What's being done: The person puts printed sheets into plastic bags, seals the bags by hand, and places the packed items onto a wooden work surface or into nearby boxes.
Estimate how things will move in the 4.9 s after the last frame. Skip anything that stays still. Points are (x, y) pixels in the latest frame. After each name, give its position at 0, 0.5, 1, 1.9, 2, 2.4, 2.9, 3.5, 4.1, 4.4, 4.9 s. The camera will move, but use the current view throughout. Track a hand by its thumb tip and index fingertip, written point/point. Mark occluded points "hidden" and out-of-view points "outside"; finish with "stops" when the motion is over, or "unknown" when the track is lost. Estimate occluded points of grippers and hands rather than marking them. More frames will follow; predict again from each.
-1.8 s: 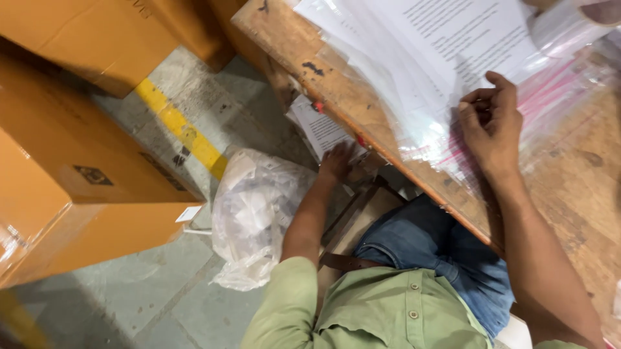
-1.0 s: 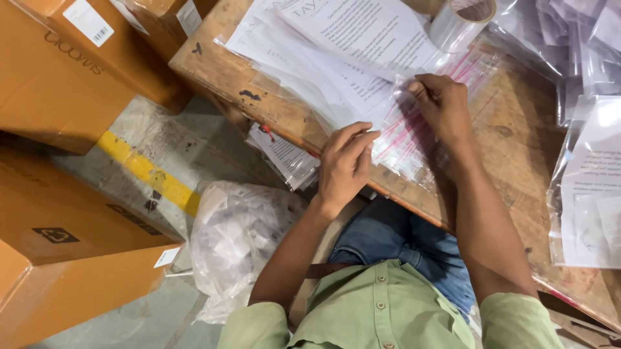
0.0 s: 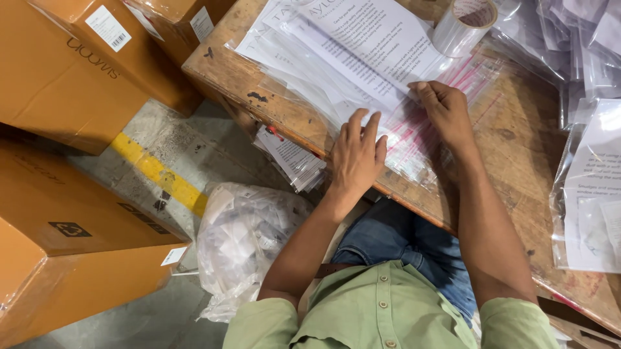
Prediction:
printed sheet in clear plastic bag: (374, 39) (378, 36) (407, 53) (373, 66) (372, 64) (366, 62) (361, 60) (366, 67) (355, 45) (353, 52) (349, 61)
left hand: (384, 138)/(378, 116) (400, 143)/(351, 96) (385, 144)/(388, 123) (349, 145)/(357, 107) (348, 145)/(356, 107) (347, 144)/(355, 106) (349, 145)/(360, 106) (374, 123)/(371, 122) (344, 124)/(311, 99) (359, 115)/(355, 100) (358, 109)/(359, 100)
right hand: (418, 85)/(411, 86) (441, 43)/(424, 51) (478, 80)/(487, 65) (383, 165)/(372, 153) (386, 166)/(375, 156) (394, 159)/(383, 128) (403, 126)/(397, 112) (385, 134)/(387, 108) (451, 48)/(455, 51) (433, 78)/(463, 60) (378, 157)/(374, 138)

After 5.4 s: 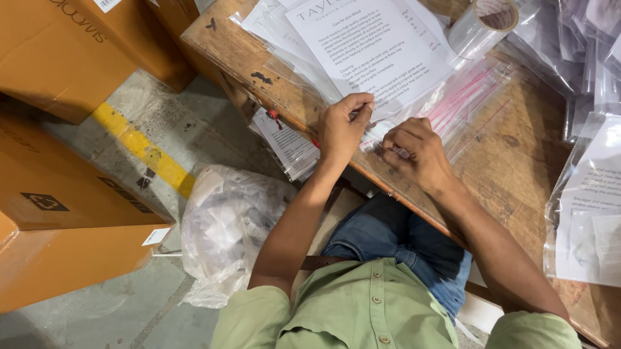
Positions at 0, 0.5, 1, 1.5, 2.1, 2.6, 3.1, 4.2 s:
printed sheet in clear plastic bag: (367, 50) (360, 40) (379, 44) (368, 47) (372, 47) (371, 48) (409, 55) (386, 48)
left hand: (372, 104)/(371, 97) (373, 100)/(372, 92) (374, 104)/(374, 95) (380, 106)/(382, 97) (378, 104)/(380, 97) (378, 105)/(379, 97) (380, 107)/(380, 97) (356, 123)/(355, 115)
right hand: (384, 156)/(388, 146) (389, 155)/(392, 146) (412, 138)/(413, 110) (486, 82)/(514, 58) (390, 162)/(380, 151) (427, 139)/(425, 139) outside (475, 127)/(458, 106)

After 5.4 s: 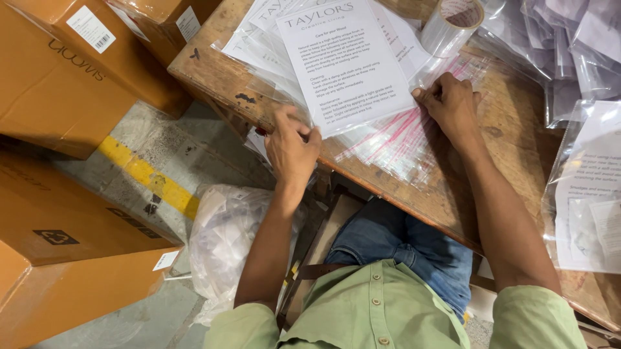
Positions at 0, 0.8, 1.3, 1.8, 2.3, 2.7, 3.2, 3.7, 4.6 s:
printed sheet in clear plastic bag: (344, 66) (360, 62) (312, 80) (275, 93) (252, 152) (262, 155) (266, 151) (261, 145) (275, 148)
left hand: (321, 129)/(298, 110) (370, 143)/(349, 107) (350, 139)/(326, 106) (292, 132)/(299, 110) (280, 188)/(286, 173) (318, 167)/(323, 158) (318, 166)/(321, 157) (316, 155)/(319, 144) (308, 182)/(307, 159)
right hand: (413, 93)/(434, 96) (393, 100)/(409, 71) (409, 97)/(426, 75) (419, 78)/(408, 83) (399, 88)/(398, 87) (394, 93)/(396, 91) (389, 97)/(392, 95) (388, 99)/(391, 97) (395, 98)/(398, 93)

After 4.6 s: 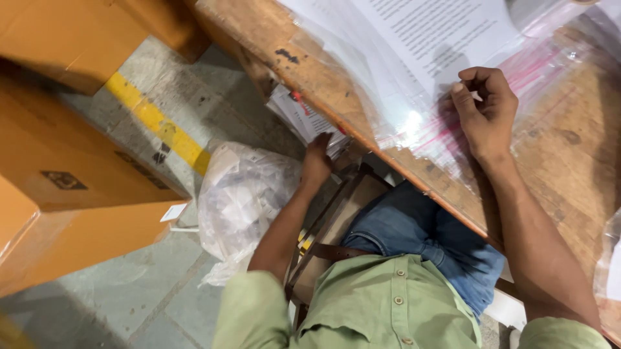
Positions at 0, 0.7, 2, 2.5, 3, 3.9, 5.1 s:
printed sheet in clear plastic bag: (432, 29) (428, 6) (431, 29) outside (386, 32) (395, 30) (397, 37)
left hand: (328, 160)/(331, 135) (417, 130)/(424, 104) (424, 116)/(398, 69) (366, 100)/(373, 84) (345, 86)/(364, 73) (366, 81)/(378, 84) (388, 133)/(403, 113)
right hand: (459, 84)/(463, 79) (464, 82)/(474, 53) (551, 31)/(541, 37) (451, 84)/(430, 63) (435, 139)/(428, 122) (417, 130)/(426, 99) (493, 64)/(528, 29)

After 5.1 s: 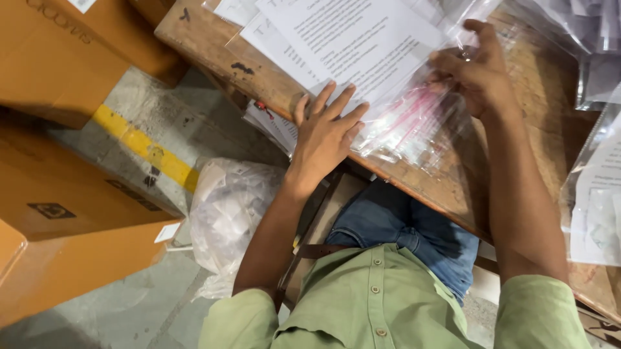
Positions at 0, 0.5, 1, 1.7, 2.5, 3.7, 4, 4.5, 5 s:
printed sheet in clear plastic bag: (349, 39) (346, 43) (349, 43) (350, 40) (351, 42) (349, 46) (345, 49) (337, 46) (333, 42)
left hand: (355, 130)/(366, 109) (364, 134)/(368, 116) (360, 132)/(370, 115) (364, 131)/(372, 116) (357, 118)/(355, 113) (368, 125)/(359, 95) (361, 127)/(365, 119) (354, 126)/(361, 121) (355, 125)/(362, 121)
right hand: (444, 55)/(473, 20) (367, 161)/(359, 131) (376, 141)/(382, 115) (390, 159)/(388, 136) (368, 125)/(374, 107) (436, 73)/(458, 53) (418, 93)/(446, 55) (371, 145)/(370, 128) (371, 143)/(366, 127)

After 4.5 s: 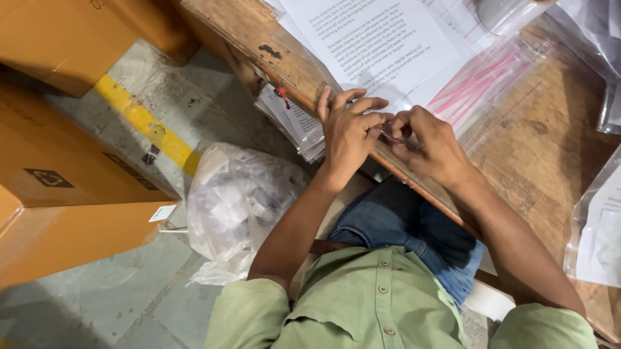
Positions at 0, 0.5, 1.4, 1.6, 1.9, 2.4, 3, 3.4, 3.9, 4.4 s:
printed sheet in clear plastic bag: (374, 41) (371, 36) (373, 39) (373, 39) (371, 39) (371, 41) (372, 41) (372, 40) (380, 38) (392, 40)
left hand: (378, 125)/(387, 121) (379, 124)/(388, 120) (384, 124)/(389, 122) (383, 124)/(389, 121) (381, 125)/(388, 121) (381, 125)/(388, 120) (379, 125)/(388, 120) (386, 126)/(387, 123) (389, 126)/(388, 121) (369, 118)/(366, 109)
right hand: (394, 146)/(398, 128) (395, 143)/(393, 127) (395, 143)/(404, 132) (394, 145)/(403, 135) (396, 145)/(397, 129) (410, 137)/(402, 123) (398, 145)/(393, 133) (476, 108)/(460, 120) (566, 197)/(559, 189) (505, 140)/(503, 100)

